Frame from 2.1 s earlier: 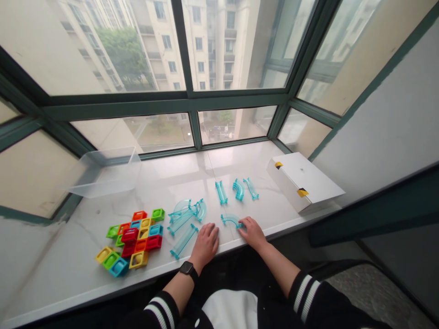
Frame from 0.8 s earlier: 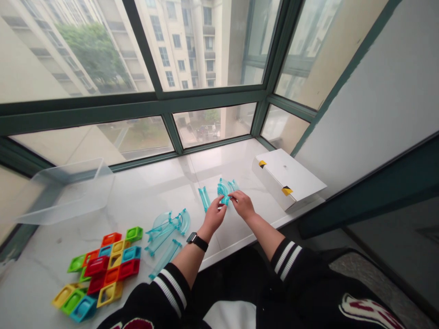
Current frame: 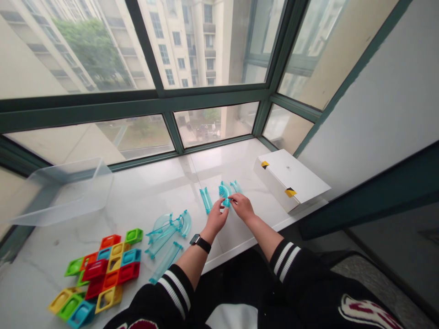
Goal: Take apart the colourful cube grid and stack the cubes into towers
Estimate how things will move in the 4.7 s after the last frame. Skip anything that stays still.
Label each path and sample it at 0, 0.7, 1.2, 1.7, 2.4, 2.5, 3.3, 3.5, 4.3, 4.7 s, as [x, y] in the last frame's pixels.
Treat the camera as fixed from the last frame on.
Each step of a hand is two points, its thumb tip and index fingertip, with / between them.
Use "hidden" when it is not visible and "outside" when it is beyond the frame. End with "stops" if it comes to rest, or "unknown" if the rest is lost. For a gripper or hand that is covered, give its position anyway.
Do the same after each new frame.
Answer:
straight clear teal track piece: [166, 262] [166, 262] [166, 262] [166, 262] [168, 259] [170, 259] [189, 257] [197, 248] [205, 231] [207, 209]
left hand: [227, 208]/[226, 198] [228, 209]/[225, 199] [212, 221]/[209, 209] [165, 254]/[160, 241] [163, 267]/[161, 253] [164, 270]/[163, 255] [201, 271]/[193, 259] [206, 263]/[196, 248] [207, 250]/[204, 238] [207, 229]/[206, 222]
right hand: [232, 200]/[227, 199] [232, 201]/[227, 200] [232, 202]/[228, 199] [233, 202]/[229, 199] [244, 221]/[241, 212] [244, 228]/[240, 220] [208, 283]/[194, 270] [205, 276]/[196, 266] [216, 249]/[206, 241] [215, 224]/[208, 220]

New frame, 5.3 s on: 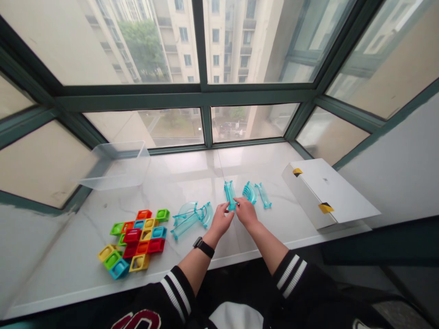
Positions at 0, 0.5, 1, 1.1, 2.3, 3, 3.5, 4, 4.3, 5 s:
curved clear teal track piece: [185, 208] [185, 208] [185, 208] [185, 208] [185, 208] [185, 208] [189, 208] [193, 213] [194, 219] [193, 228]
straight clear teal track piece: [185, 225] [185, 225] [185, 225] [185, 225] [185, 225] [185, 225] [190, 229] [194, 232] [200, 243] [204, 249]
straight clear teal track piece: [189, 215] [189, 215] [189, 215] [189, 215] [189, 215] [189, 215] [193, 217] [197, 220] [198, 227] [198, 238]
left hand: [233, 212]/[230, 201] [232, 213]/[229, 203] [231, 214]/[229, 203] [231, 214]/[229, 203] [221, 232]/[221, 222] [187, 249]/[188, 239] [189, 217]/[187, 205] [194, 223]/[187, 211] [197, 235]/[189, 221] [190, 242]/[188, 233]
right hand: [237, 204]/[231, 198] [237, 205]/[231, 198] [238, 205]/[232, 199] [238, 205]/[232, 199] [241, 229]/[239, 216] [242, 236]/[235, 229] stops

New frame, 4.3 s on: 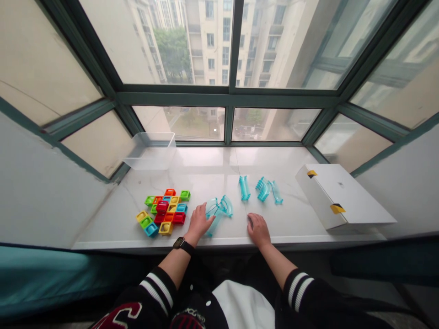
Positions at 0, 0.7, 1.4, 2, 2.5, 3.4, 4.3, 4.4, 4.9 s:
curved clear teal track piece: [210, 204] [209, 211] [210, 218] [208, 212] [209, 214] [241, 216] [263, 198] [266, 191] [266, 184]
straight clear teal track piece: [214, 223] [217, 228] [220, 229] [224, 229] [224, 229] hidden hidden hidden hidden
straight clear teal track piece: [213, 209] [212, 219] stops
left hand: [212, 216]/[206, 203] [206, 220]/[204, 214] [206, 224]/[210, 219] [202, 220]/[209, 215] [207, 223]/[213, 222] [236, 228]/[238, 224] [259, 205]/[259, 204] [261, 202]/[262, 199] [267, 197]/[266, 186]
right hand: [251, 223]/[247, 215] [251, 223]/[247, 216] [250, 223]/[246, 218] [251, 223]/[246, 218] [251, 223]/[247, 219] [241, 236]/[240, 221] [264, 214]/[260, 209] [267, 208]/[264, 204] [272, 192]/[268, 191]

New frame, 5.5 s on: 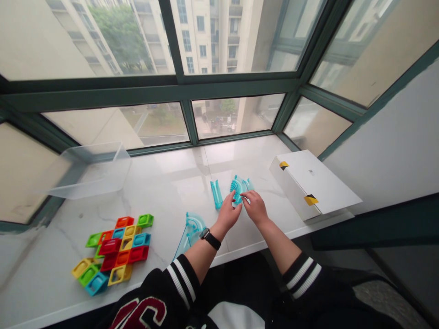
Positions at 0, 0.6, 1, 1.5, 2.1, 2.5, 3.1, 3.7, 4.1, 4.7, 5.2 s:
straight clear teal track piece: [198, 252] [198, 252] [198, 252] [198, 252] [198, 252] [198, 252] [198, 252] [198, 252] [198, 252] [201, 254] [208, 242]
left hand: [240, 204]/[236, 190] [240, 204]/[235, 191] [240, 204]/[235, 192] [239, 205]/[234, 192] [240, 206]/[234, 192] [241, 206]/[234, 193] [237, 215]/[231, 199] [180, 259]/[181, 245] [183, 262]/[186, 250] [183, 259]/[185, 248] [183, 259]/[180, 245]
right hand: [244, 197]/[239, 195] [242, 198]/[238, 196] [242, 198]/[238, 196] [243, 198]/[238, 196] [244, 200]/[240, 192] [244, 206]/[245, 192] [245, 214]/[246, 201] [221, 253]/[214, 240] [203, 277]/[203, 262] [212, 270]/[210, 265] [221, 251]/[218, 250]

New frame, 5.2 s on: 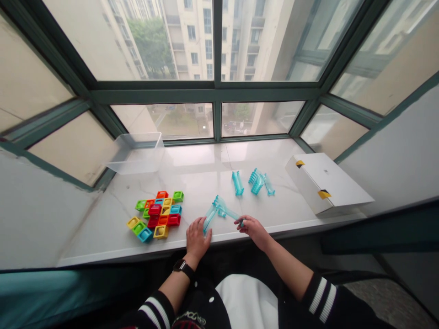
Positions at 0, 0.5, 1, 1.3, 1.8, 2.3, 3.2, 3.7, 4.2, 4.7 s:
straight clear teal track piece: [232, 215] [244, 210] [237, 213] [237, 213] [240, 210] [239, 182] stops
left hand: [208, 229]/[206, 218] [221, 226]/[223, 219] [239, 230]/[237, 220] [240, 231]/[239, 222] [243, 233]/[243, 221] [241, 203]/[241, 191] [239, 195]/[239, 185] stops
right hand: [243, 223]/[239, 223] [252, 224]/[249, 217] [241, 228]/[238, 218] [246, 228]/[242, 220] [249, 226]/[244, 216] [246, 200]/[243, 188] [244, 193]/[241, 183] stops

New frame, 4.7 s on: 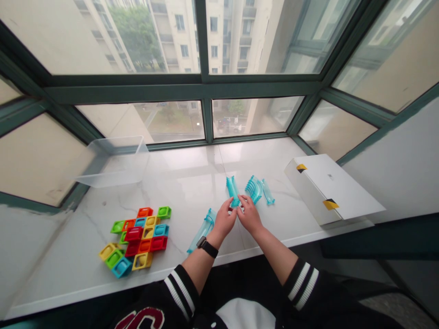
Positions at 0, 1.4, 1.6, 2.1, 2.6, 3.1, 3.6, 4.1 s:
curved clear teal track piece: [212, 216] [212, 216] [213, 216] [215, 217] [231, 221] [229, 223] [229, 223] [245, 220]
left hand: [234, 210]/[234, 198] [236, 215]/[231, 199] [226, 217]/[221, 202] [199, 251]/[200, 240] [197, 249]/[198, 235] [206, 255]/[198, 233] [194, 243]/[192, 230] [193, 241]/[192, 230]
right hand: [239, 207]/[236, 195] [240, 214]/[241, 198] [245, 222]/[244, 206] [225, 241]/[219, 228] [241, 239]/[236, 235] [238, 243]/[234, 238] [239, 242]/[235, 238] [258, 242]/[253, 240]

